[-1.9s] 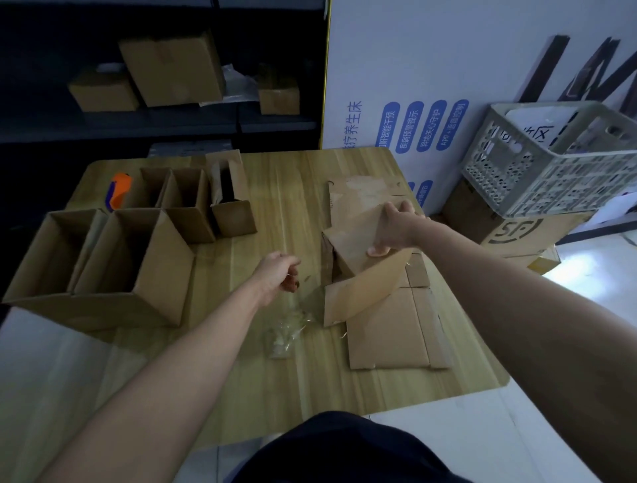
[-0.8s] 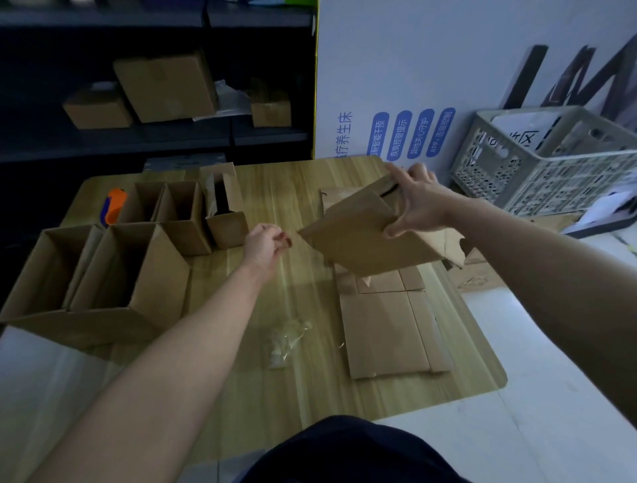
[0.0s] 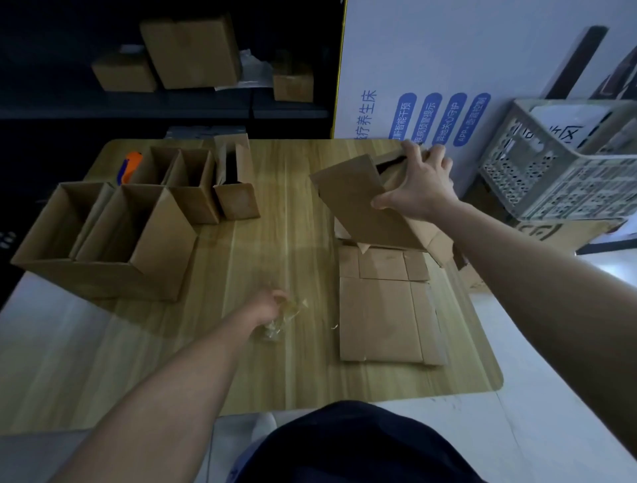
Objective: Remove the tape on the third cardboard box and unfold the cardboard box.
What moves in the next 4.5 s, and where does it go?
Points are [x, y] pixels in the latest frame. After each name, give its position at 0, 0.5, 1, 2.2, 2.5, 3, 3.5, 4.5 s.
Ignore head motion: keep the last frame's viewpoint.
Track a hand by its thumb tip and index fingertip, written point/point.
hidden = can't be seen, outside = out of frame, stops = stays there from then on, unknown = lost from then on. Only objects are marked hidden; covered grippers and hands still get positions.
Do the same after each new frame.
brown cardboard box with notched flaps: [378, 206] [352, 216] [346, 215] [336, 217] [329, 218] [326, 220] [324, 222] [356, 236]
left hand: [274, 310]/[288, 298] [300, 307]/[302, 293] [307, 234]/[305, 243] [279, 318]/[258, 299] [279, 289]/[266, 298] [286, 315]/[291, 313] [298, 312]/[291, 274] [334, 231]/[333, 228]
right hand: [371, 200]/[402, 141] [345, 219]/[366, 158] [339, 219]/[358, 157] [328, 223]/[345, 166] [321, 225]/[334, 168] [319, 231]/[328, 171] [318, 234]/[327, 175] [338, 206]/[351, 183]

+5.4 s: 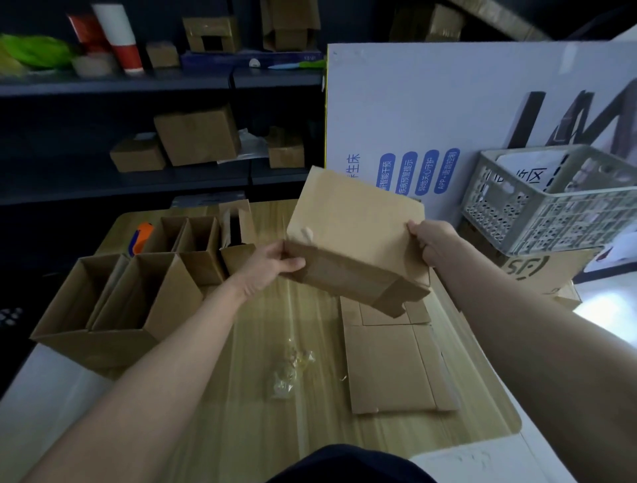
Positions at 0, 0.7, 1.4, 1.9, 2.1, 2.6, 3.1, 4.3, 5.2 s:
brown cardboard box with notched flaps: [356, 239] [335, 290] [347, 246] [357, 237] [364, 241] [366, 256] [388, 283] [385, 255] [379, 312]
left hand: [308, 262]/[308, 251] [287, 234]/[291, 258] [313, 259]/[305, 237] [325, 266]/[330, 240] [333, 266]/[335, 245] [330, 262]/[324, 269] [354, 283]/[342, 278] [348, 261]/[324, 262] [343, 254]/[337, 262]
right hand: [404, 222]/[408, 230] [374, 258]/[376, 258] [383, 224]/[397, 218] [407, 221]/[436, 239] [395, 248]/[414, 264] [406, 285]/[414, 289] [428, 275]/[438, 285] [437, 258]/[435, 263] [442, 251]/[431, 270]

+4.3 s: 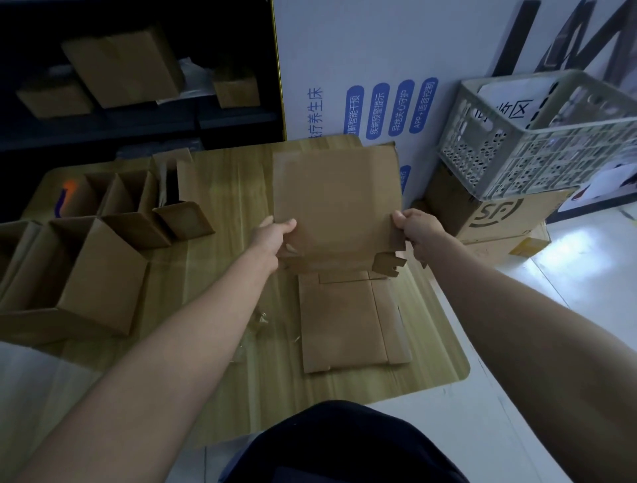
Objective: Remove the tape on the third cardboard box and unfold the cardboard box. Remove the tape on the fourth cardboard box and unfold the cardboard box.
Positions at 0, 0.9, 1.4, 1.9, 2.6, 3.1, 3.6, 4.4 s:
brown cardboard box with notched flaps: [338, 209] [329, 272] [344, 337] [345, 236] [340, 308] [338, 304] [322, 220] [327, 202]
left hand: [296, 217]/[273, 219] [287, 211]/[285, 219] [300, 278]/[301, 285] [302, 211]/[303, 217] [302, 306]/[297, 316] [306, 284]/[298, 296] [288, 233]/[277, 228] [300, 222]/[282, 206]
right hand: [394, 210]/[394, 215] [394, 203]/[387, 224] [372, 261]/[388, 272] [401, 220]/[401, 212] [371, 291]/[398, 289] [365, 304]/[381, 307] [357, 223]/[373, 216] [353, 211]/[368, 200]

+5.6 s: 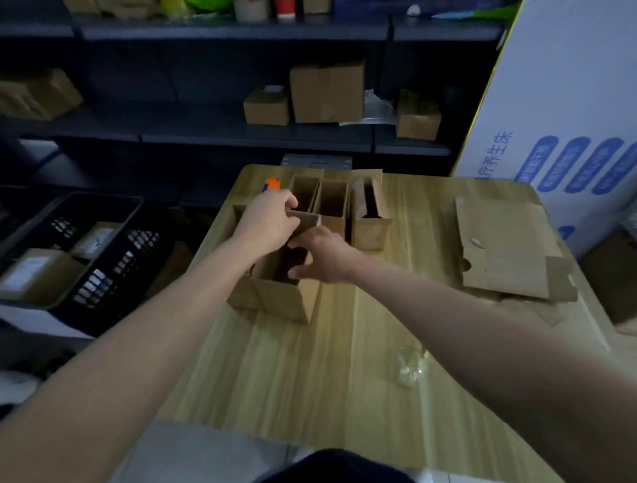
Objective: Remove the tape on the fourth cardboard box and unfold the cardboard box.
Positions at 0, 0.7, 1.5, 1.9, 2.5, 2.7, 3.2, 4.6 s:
brown cardboard box: [289, 271] [324, 272] [334, 296] [333, 296] [333, 296] [334, 298] [335, 298] [317, 284]
left hand: [299, 215]/[298, 200] [291, 271]/[285, 244] [306, 288]/[296, 273] [304, 286]/[299, 282] [303, 279]/[299, 270] [304, 274]/[302, 277] [307, 280]/[308, 282] [277, 235]/[280, 241]
right hand: [288, 270]/[289, 241] [348, 239]/[344, 246] [333, 302]/[328, 240] [333, 303]/[328, 244] [332, 303]/[328, 245] [332, 303]/[327, 245] [331, 303]/[327, 243] [332, 294]/[325, 226]

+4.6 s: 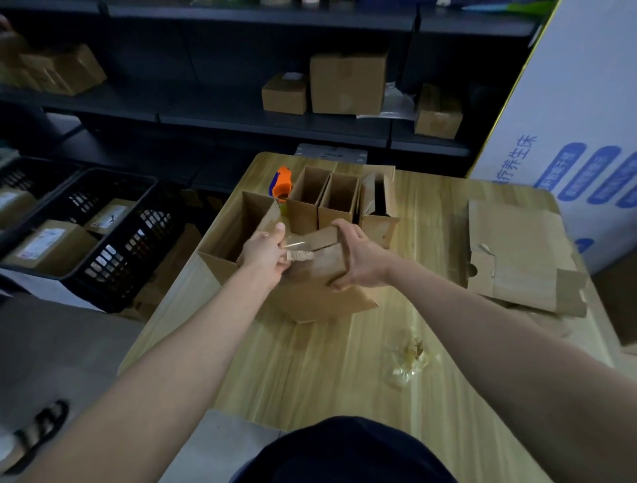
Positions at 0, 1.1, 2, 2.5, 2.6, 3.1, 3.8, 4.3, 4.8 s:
brown cardboard box: [318, 277] [333, 276] [347, 266] [369, 275] [369, 275] [438, 250] [513, 272] [501, 284] [469, 285]
strip of clear tape: [299, 253] [298, 256] [321, 241] [324, 259] [319, 256] [354, 235] [412, 327] [422, 361] [410, 354]
left hand: [280, 225]/[283, 232] [277, 249]/[281, 239] [309, 235]/[310, 239] [314, 255]/[319, 243] [304, 242]/[308, 233] [325, 234]/[328, 233] [406, 308]/[407, 315] [422, 357]/[418, 366] [408, 368]/[388, 333]
right hand: [330, 289]/[329, 220] [360, 288]/[354, 234] [360, 284]/[356, 223] [367, 290]/[364, 228] [369, 287]/[366, 226] [444, 277]/[461, 204] [522, 307]/[564, 236] [512, 318]/[545, 247] [480, 316]/[512, 247]

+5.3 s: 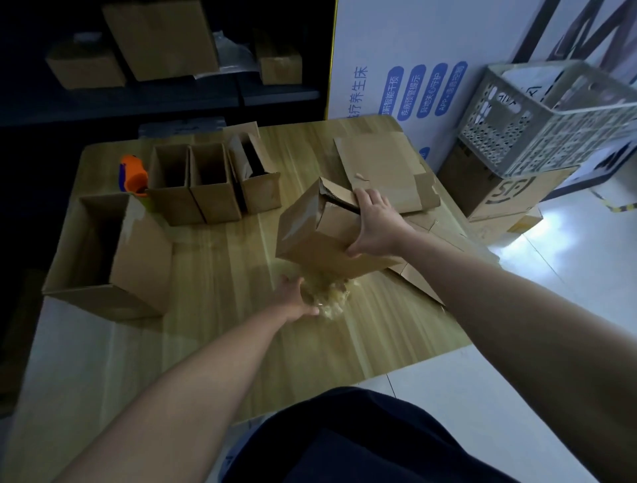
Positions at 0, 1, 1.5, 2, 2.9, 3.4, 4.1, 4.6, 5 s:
brown cardboard box: [331, 231] [327, 210] [367, 183] [365, 186] [277, 240] [272, 231] [264, 233] [259, 230] [269, 234]
strip of clear tape: [320, 293] [306, 283] [340, 296] [335, 293] hidden hidden hidden hidden hidden
left hand: [318, 309]/[300, 278] [293, 282]/[280, 277] [330, 293]/[329, 293] [328, 300]/[322, 266] [235, 215]/[217, 210] [249, 217]/[224, 203] [237, 217]/[198, 197] [197, 185]/[208, 185] [177, 171]/[190, 186]
right hand: [345, 255]/[353, 188] [332, 237]/[350, 173] [372, 211]/[406, 152] [373, 213]/[403, 154] [281, 205]/[299, 180] [279, 186]/[309, 177] [279, 204]/[300, 185] [261, 174]/[263, 191] [286, 204]/[303, 214]

